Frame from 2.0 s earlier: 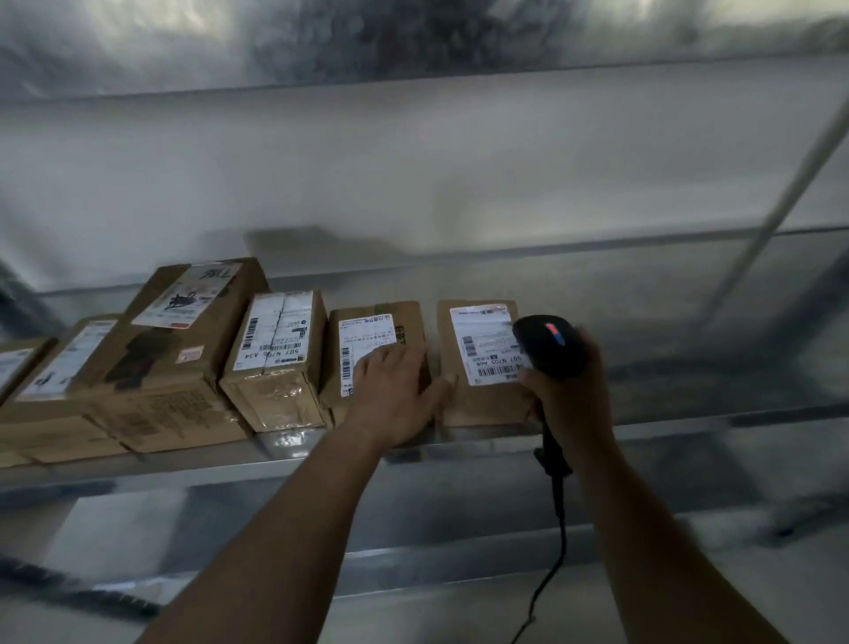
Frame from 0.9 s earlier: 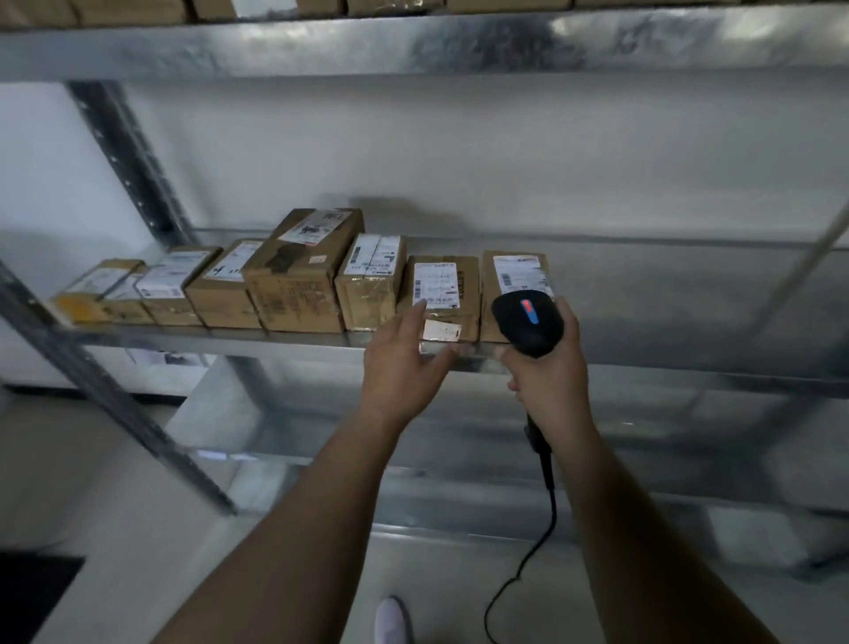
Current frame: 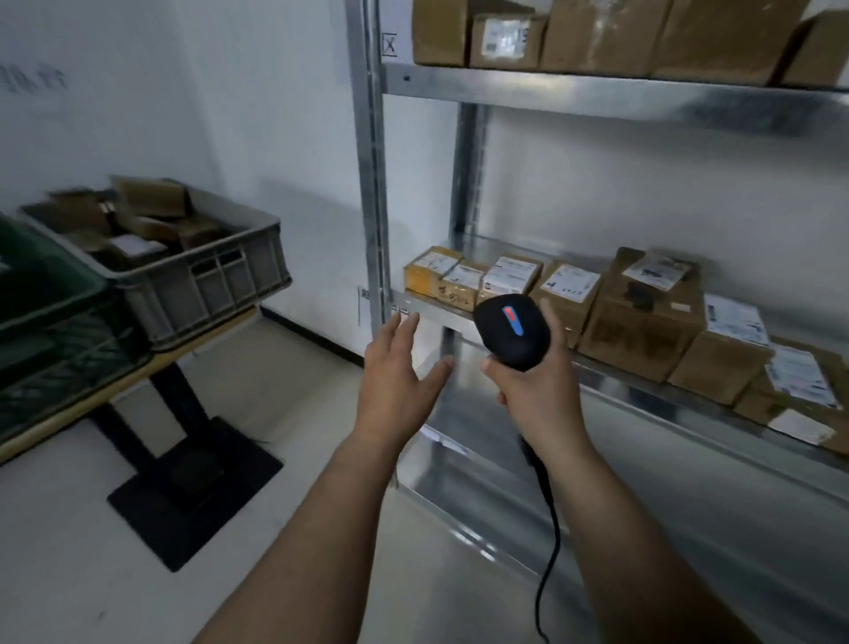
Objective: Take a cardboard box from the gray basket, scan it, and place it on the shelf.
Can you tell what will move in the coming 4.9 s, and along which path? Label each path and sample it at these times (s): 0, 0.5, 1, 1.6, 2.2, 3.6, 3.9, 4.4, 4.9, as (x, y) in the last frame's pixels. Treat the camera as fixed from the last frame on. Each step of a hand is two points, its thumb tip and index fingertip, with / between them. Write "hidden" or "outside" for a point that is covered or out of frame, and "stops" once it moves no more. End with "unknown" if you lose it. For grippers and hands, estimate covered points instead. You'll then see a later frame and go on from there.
black corded barcode scanner: (512, 331) (294, 289) (228, 213) (184, 150) (178, 154) (147, 173) (143, 158) (158, 162) (169, 169)
taller brown cardboard box with large label: (150, 197) (150, 197) (150, 197) (150, 197) (150, 197) (114, 193) (115, 187) (126, 192) (131, 191)
left hand: (447, 353)/(412, 306) (247, 325)/(211, 287) (196, 239)/(159, 209) (153, 184)/(124, 163) (132, 169)/(109, 157) (93, 180)/(69, 171) (98, 188)/(88, 173) (114, 192)/(71, 185) (128, 186)/(85, 187)
right hand: (477, 359)/(531, 296) (266, 320)/(311, 256) (209, 233)/(242, 188) (170, 166)/(195, 133) (164, 165)/(190, 145) (140, 182)/(150, 162) (132, 167)/(141, 155) (144, 168)/(164, 155) (158, 180)/(176, 162)

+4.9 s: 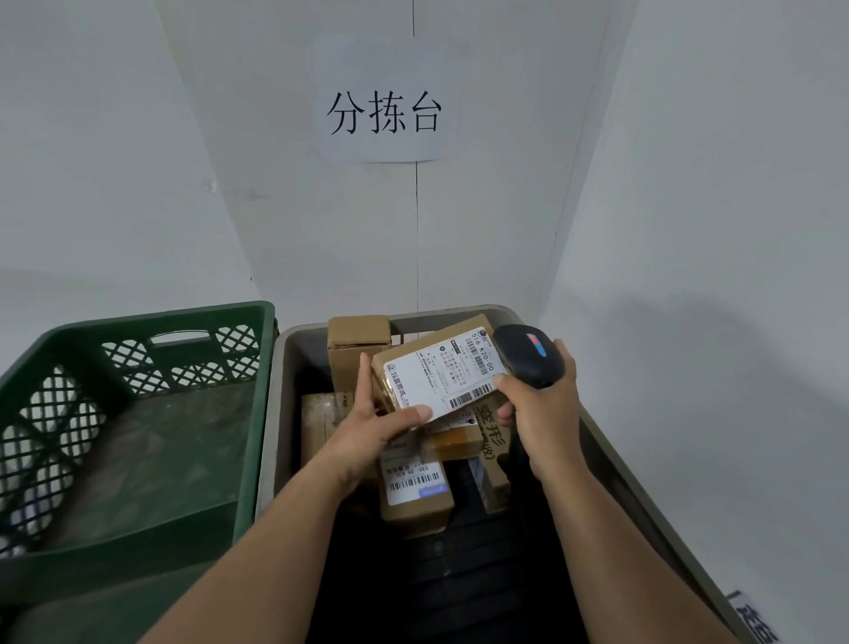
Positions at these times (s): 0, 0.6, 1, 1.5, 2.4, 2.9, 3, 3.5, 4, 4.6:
black corded barcode scanner: (528, 355) (531, 443) outside hidden hidden hidden hidden hidden hidden hidden
taller brown cardboard box with large label: (439, 373) (381, 361) (279, 528) outside hidden hidden hidden hidden hidden hidden
left hand: (437, 417)/(372, 349) (345, 447)/(306, 336) outside/(155, 477) unknown
right hand: (498, 378)/(546, 335) (479, 495)/(539, 388) unknown

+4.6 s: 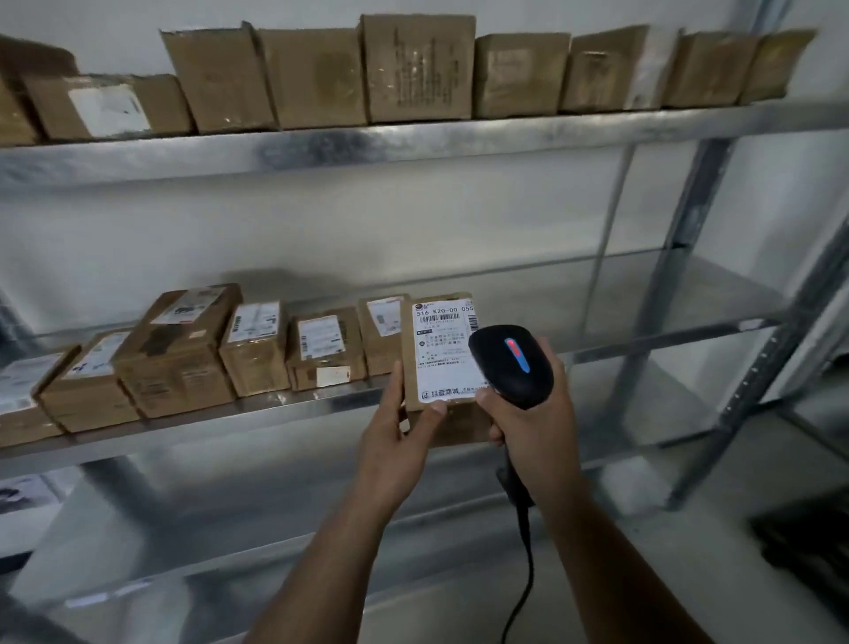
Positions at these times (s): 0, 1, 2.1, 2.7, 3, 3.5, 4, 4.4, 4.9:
black corded barcode scanner: (511, 365) (510, 304) (482, 295) (410, 294) (318, 325) outside outside outside outside
taller brown cardboard box with large label: (444, 361) (470, 318) (442, 315) (452, 313) (452, 313) hidden hidden hidden hidden
left hand: (437, 399)/(403, 348) (474, 322)/(467, 307) (434, 316)/(423, 308) (369, 320)/(340, 300) (273, 358)/(227, 335) outside outside outside outside
right hand: (477, 396)/(522, 338) (492, 323)/(504, 304) (463, 311)/(495, 285) (390, 318)/(419, 266) (299, 357)/(319, 291) outside outside outside outside

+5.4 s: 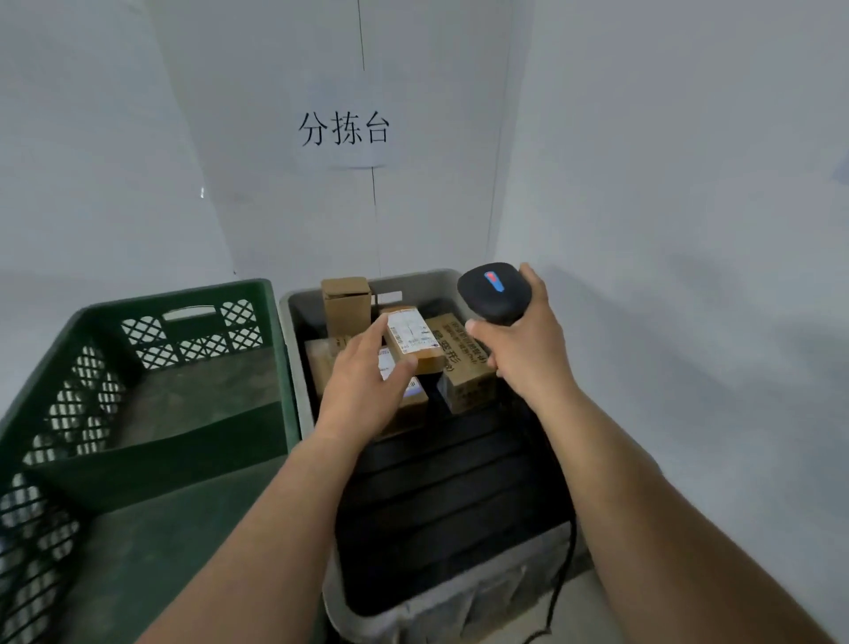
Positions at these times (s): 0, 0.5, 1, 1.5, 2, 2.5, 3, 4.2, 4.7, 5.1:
black corded barcode scanner: (495, 292) (460, 311) (441, 327) (460, 322) (402, 449) outside outside outside outside hidden
small box with orange tape: (413, 339) (413, 339) (410, 332) (421, 317) (348, 403) (386, 561) (482, 624) outside outside hidden
left hand: (411, 352)/(383, 304) (407, 339)/(382, 318) (409, 347)/(397, 341) (418, 346)/(404, 312) (328, 492)/(295, 394) outside/(313, 545) outside/(414, 553) outside outside unknown
right hand: (466, 325)/(516, 261) (441, 332)/(474, 299) (421, 347)/(439, 318) (431, 342)/(475, 301) (351, 496)/(450, 395) outside/(574, 621) outside outside outside unknown

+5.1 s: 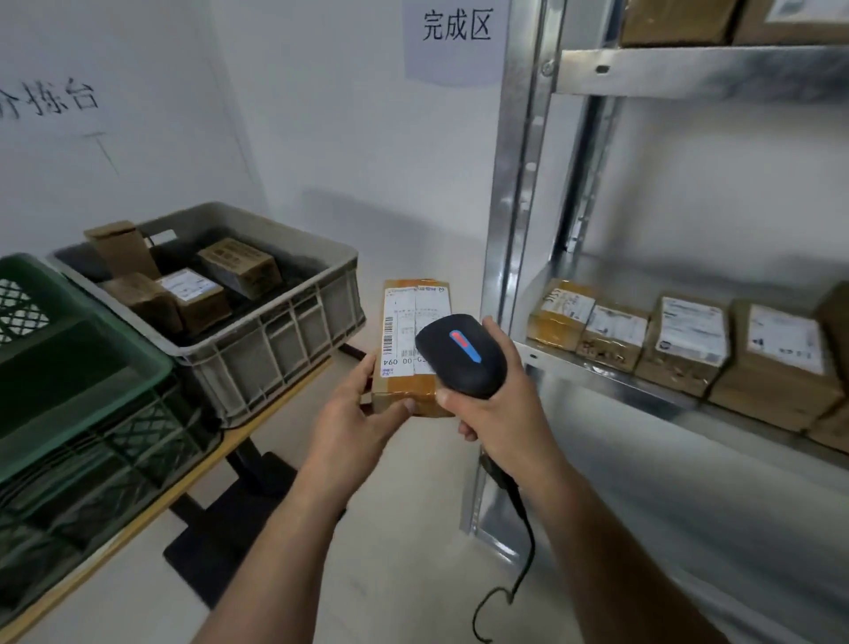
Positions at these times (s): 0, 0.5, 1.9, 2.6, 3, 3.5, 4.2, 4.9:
black corded barcode scanner: (460, 355) (687, 485) hidden hidden outside outside outside outside
small box with orange tape: (413, 345) (631, 477) hidden hidden outside outside outside hidden
left hand: (412, 400)/(396, 338) (596, 526)/(598, 459) unknown
right hand: (435, 394)/(478, 312) (631, 533)/(731, 426) unknown

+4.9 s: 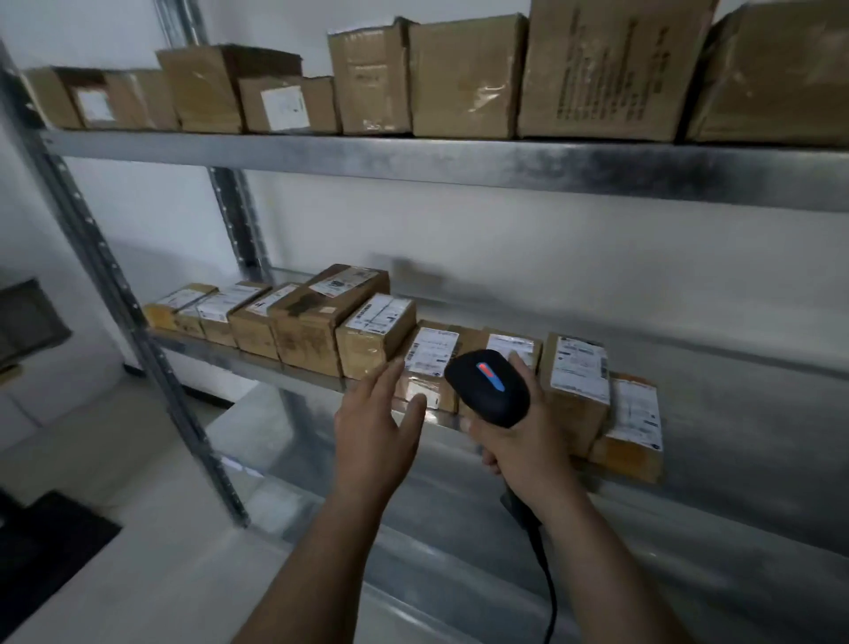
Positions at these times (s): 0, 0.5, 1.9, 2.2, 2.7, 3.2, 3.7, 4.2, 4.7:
black corded barcode scanner: (487, 386) (192, 390) outside outside outside outside outside outside outside
left hand: (421, 390)/(399, 357) (115, 413)/(100, 376) outside outside outside outside outside outside outside
right hand: (460, 422)/(504, 349) (164, 428)/(217, 343) outside outside outside outside outside outside outside

